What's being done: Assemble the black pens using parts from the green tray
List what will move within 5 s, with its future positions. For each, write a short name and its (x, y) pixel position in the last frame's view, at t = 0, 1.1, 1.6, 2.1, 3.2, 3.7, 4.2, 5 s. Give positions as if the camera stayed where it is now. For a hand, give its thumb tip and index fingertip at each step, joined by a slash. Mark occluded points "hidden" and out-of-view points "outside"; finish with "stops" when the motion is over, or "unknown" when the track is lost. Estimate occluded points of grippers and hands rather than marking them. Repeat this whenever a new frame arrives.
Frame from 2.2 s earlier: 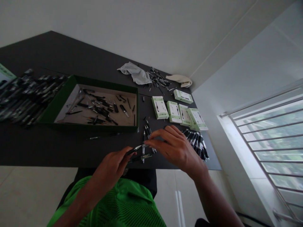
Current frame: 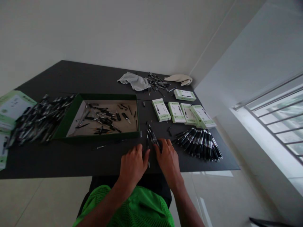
bunch of black pens: (151, 140) (152, 144) hidden hidden (122, 150) (119, 156) (106, 127) (108, 150)
pen cap with black clip: (144, 104) (144, 104) (144, 104) (144, 104) (134, 137) (131, 145) hidden hidden
left hand: (146, 151)/(143, 153) (150, 149)/(150, 150) unknown
right hand: (158, 145)/(158, 143) (164, 162)/(156, 160) (154, 128)/(150, 128) (142, 102)/(145, 100) (132, 139)/(129, 138) (134, 144)/(124, 143) (150, 98)/(147, 98) (133, 102)/(133, 98)

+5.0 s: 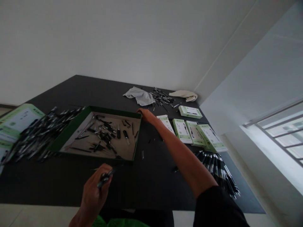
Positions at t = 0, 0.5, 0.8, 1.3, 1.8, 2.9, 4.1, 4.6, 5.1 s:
bunch of black pens: (105, 178) (115, 187) (117, 184) (112, 165) (111, 175) (117, 181) (126, 174) (123, 185) (106, 175)
green cardboard tray: (103, 134) (101, 136) (101, 137) (96, 137) stops
small pen cap: hidden hidden hidden (149, 104) (143, 149) (123, 165) hidden hidden hidden
left hand: (107, 174)/(109, 180) (117, 184)/(117, 189) (118, 182)/(119, 186) (115, 173)/(120, 170) (115, 179)/(122, 177) (114, 187)/(122, 188) (121, 185)/(128, 186) (118, 192)/(124, 196) (101, 184)/(114, 185)
right hand: (137, 117)/(137, 113) (133, 120)/(132, 115) (135, 116)/(136, 112) (146, 110)/(146, 108) (145, 151)/(141, 148) (127, 148)/(122, 147) (126, 162)/(123, 158) (111, 180)/(110, 178) (136, 105)/(137, 103)

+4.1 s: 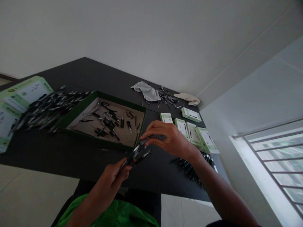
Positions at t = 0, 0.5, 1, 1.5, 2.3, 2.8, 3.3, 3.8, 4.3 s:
bunch of black pens: (134, 158) (129, 166) (116, 156) (118, 151) (126, 158) (43, 124) (35, 105) hidden hidden
green cardboard tray: (109, 120) (109, 120) (109, 120) (109, 120) (109, 120) (109, 120) (109, 120) (106, 120) (103, 122)
small pen cap: hidden hidden (150, 101) (144, 110) (131, 144) hidden hidden hidden hidden
left hand: (131, 165)/(134, 168) (127, 171)/(129, 176) (114, 161)/(120, 165) (120, 156)/(126, 164) (126, 165)/(122, 180) (58, 131)/(51, 129) (41, 107)/(47, 104) (113, 143)/(118, 137) (112, 141)/(115, 140)
right hand: (143, 144)/(140, 141) (129, 156)/(127, 155) (145, 99)/(147, 97) (146, 109)/(143, 108) (134, 149)/(128, 153) (164, 127)/(154, 121) (172, 134)/(166, 135) (135, 108)/(134, 105) (125, 105)/(124, 102)

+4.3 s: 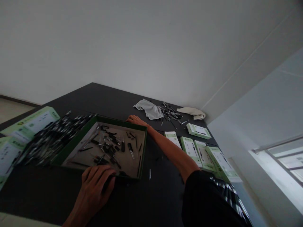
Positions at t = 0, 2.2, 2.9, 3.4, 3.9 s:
green cardboard tray: (104, 148) (111, 147) stops
black pen barrel: hidden (94, 150) (66, 136) (98, 211) (116, 205)
left hand: (112, 175)/(115, 172) (96, 150)/(97, 153) (75, 146)/(76, 147) (96, 205)/(96, 217) (117, 205)/(118, 205)

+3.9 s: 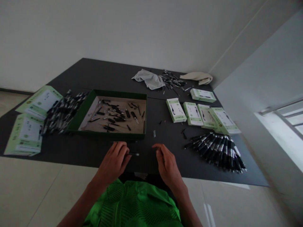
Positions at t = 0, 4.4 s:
left hand: (129, 153)/(130, 154) (109, 153)/(115, 160)
right hand: (158, 152)/(152, 149) (99, 97)/(100, 99)

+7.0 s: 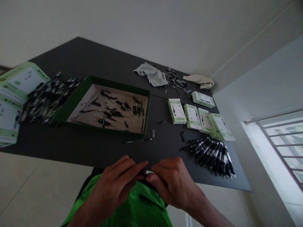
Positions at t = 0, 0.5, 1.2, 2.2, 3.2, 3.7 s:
black pen barrel: (143, 173) (135, 168) (133, 157) (147, 160) (138, 164) hidden
silver pen tip: (149, 172) (143, 167) (140, 155) (153, 158) hidden hidden
clear pen cap: (153, 133) (153, 133) (155, 152) (161, 156) (142, 161) hidden
left hand: (141, 175)/(150, 164) (134, 167)/(140, 162) (134, 159)/(138, 152) (147, 163)/(149, 158) (134, 170)/(148, 162) unknown
right hand: (148, 177)/(158, 186) (154, 152)/(153, 160) (152, 155)/(152, 151) (168, 147)/(162, 134) (147, 154)/(134, 152) (148, 165)/(144, 152)

